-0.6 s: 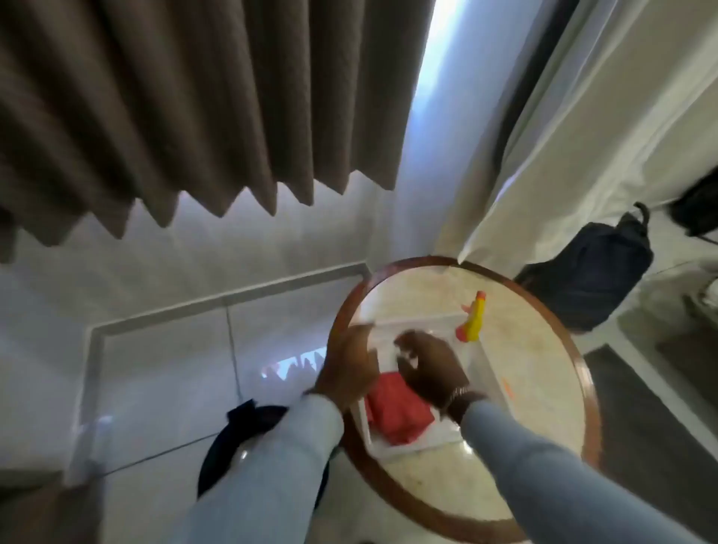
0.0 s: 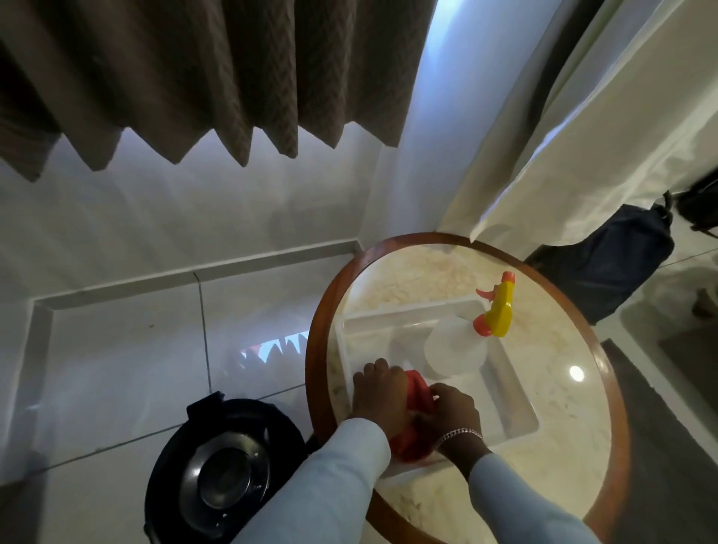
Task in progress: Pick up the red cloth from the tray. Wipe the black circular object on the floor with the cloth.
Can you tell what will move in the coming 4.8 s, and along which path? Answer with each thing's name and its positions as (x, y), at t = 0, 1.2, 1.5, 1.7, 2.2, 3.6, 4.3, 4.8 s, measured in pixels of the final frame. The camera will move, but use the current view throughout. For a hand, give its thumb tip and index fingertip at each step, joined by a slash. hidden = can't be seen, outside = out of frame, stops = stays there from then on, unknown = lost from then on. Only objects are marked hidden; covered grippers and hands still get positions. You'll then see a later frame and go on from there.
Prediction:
red cloth: (413, 415) (229, 443) (231, 448) (249, 448) (241, 448) (228, 499) (218, 483) (223, 474)
left hand: (406, 400)/(395, 376) (209, 512)/(188, 434) (211, 539)/(200, 442) (209, 539)/(200, 441) (210, 541)/(202, 442) outside/(181, 445) stops
right hand: (408, 412)/(422, 398) (230, 475)/(225, 441) (207, 481)/(218, 430) (222, 478)/(238, 433) (221, 476)/(228, 435) (199, 540)/(207, 489) (193, 512)/(199, 474) (197, 497)/(204, 460)

